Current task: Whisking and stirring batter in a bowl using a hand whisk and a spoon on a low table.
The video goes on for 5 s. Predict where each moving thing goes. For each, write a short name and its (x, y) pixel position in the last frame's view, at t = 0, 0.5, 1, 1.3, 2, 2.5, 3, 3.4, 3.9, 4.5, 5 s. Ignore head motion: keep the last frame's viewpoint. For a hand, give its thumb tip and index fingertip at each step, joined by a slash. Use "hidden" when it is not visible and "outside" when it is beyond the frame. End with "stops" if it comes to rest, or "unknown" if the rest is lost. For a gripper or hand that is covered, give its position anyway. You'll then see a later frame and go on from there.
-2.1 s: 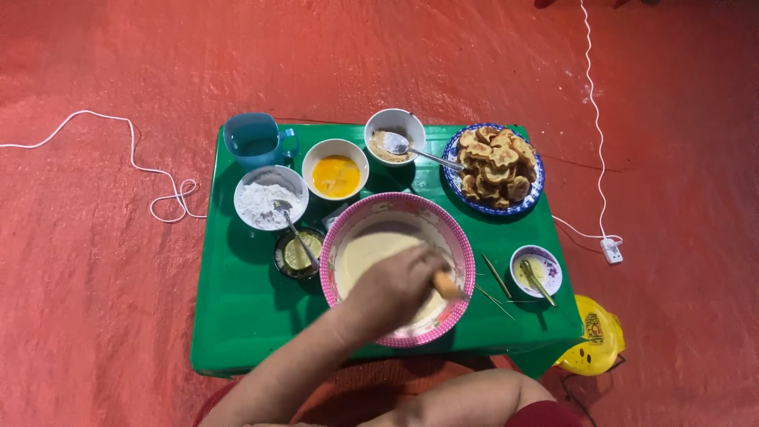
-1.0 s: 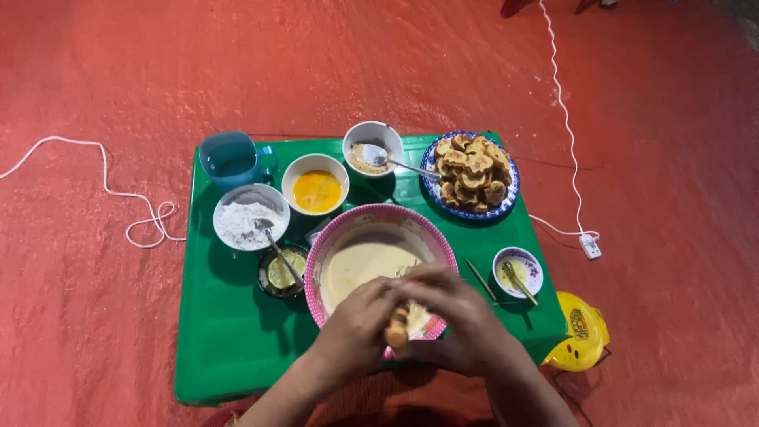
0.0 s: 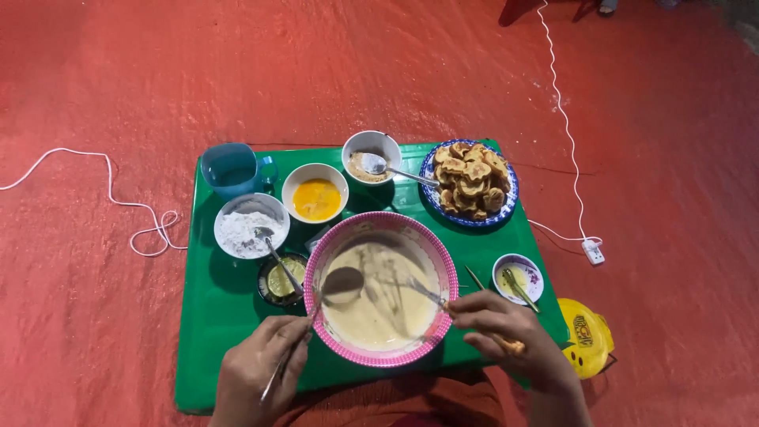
wire whisk with orange wooden handle: (436, 299) (450, 306) (454, 305) (471, 327) (401, 307) (403, 274) (396, 277) (474, 319) (451, 290) (483, 305) (481, 320)
long metal ladle spoon: (312, 320) (315, 315) (322, 314) (327, 329) (368, 348) (366, 349) (364, 348) (325, 323) (344, 349) (329, 338) (325, 335)
left hand: (306, 345)/(312, 321) (315, 350)/(322, 322) (323, 347)/(327, 321) (324, 363)/(331, 337) (364, 382)/(373, 362) (363, 383)/(370, 359) (358, 382)/(366, 360) (328, 356)/(332, 330) (335, 383)/(347, 360) (328, 369)/(335, 346) (325, 365)/(331, 342)
right hand: (467, 342)/(457, 330) (490, 334)/(474, 326) (489, 335)/(476, 326) (513, 347)/(499, 345) (418, 331)/(421, 327) (414, 297)/(416, 289) (407, 293)/(409, 292) (512, 325)/(504, 334) (485, 307)/(476, 308) (513, 327)/(507, 326) (514, 338)/(509, 341)

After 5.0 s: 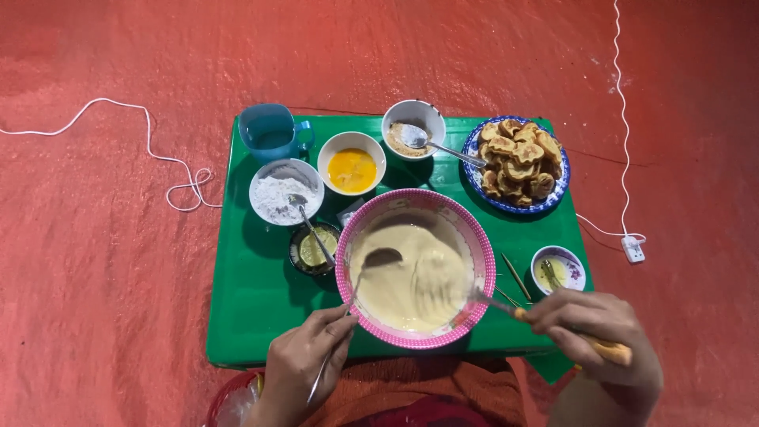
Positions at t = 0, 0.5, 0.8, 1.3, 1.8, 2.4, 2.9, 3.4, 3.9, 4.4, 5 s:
wire whisk with orange wooden handle: (512, 311) (511, 310) (496, 270) (511, 282) (520, 298) (520, 285) (524, 278) (480, 267) (504, 317) (507, 288) (491, 277)
long metal ladle spoon: (349, 310) (347, 309) (349, 296) (349, 301) (347, 308) (350, 305) (343, 299) (348, 303) (346, 299) (366, 325) (372, 335)
left hand: (347, 339)/(354, 317) (343, 336)/(354, 315) (347, 329)/(355, 304) (347, 329)/(356, 305) (348, 331)/(356, 309) (351, 330)/(357, 309) (346, 328)/(352, 304) (349, 331)/(354, 309) (349, 328)/(354, 305) (362, 357)/(370, 337) (369, 363)/(379, 346)
right hand: (546, 334)/(541, 336) (558, 327)/(543, 333) (540, 298)/(530, 298) (559, 300)/(546, 303) (573, 309)/(557, 311) (581, 304)/(565, 306) (584, 297)/(566, 298) (524, 291)/(514, 289) (550, 338)/(541, 342) (541, 315)/(533, 316) (520, 308)/(515, 309)

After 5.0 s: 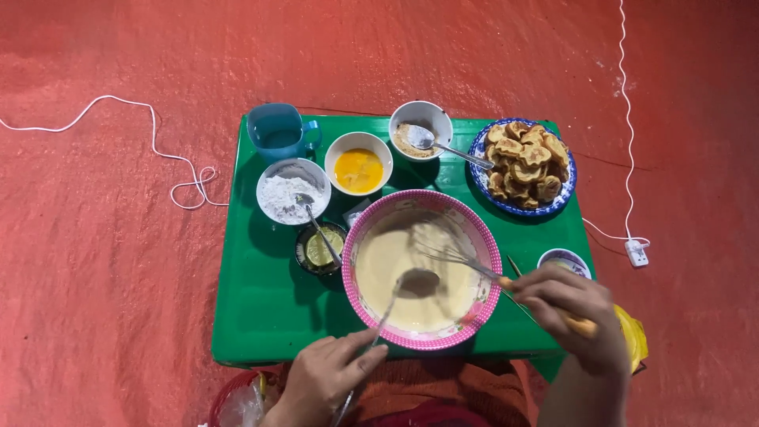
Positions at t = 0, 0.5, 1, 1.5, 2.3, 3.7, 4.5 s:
wire whisk with orange wooden handle: (496, 278) (494, 276) (492, 285) (512, 303) (518, 290) (522, 304) (528, 286)
long metal ladle spoon: (376, 334) (370, 328) (368, 329) (353, 313) (367, 323) (353, 308) (349, 301)
left hand: (372, 363)/(383, 345) (368, 363)/(376, 344) (365, 361)/(375, 344) (352, 347)/(361, 326) (363, 353)/(374, 332) (352, 339)/(359, 315) (349, 324)/(352, 306)
right hand: (525, 309)/(520, 310) (531, 303)/(519, 301) (531, 310)/(520, 311) (556, 326)/(543, 326) (554, 313)/(545, 313) (574, 316)/(561, 319) (578, 308)/(564, 307)

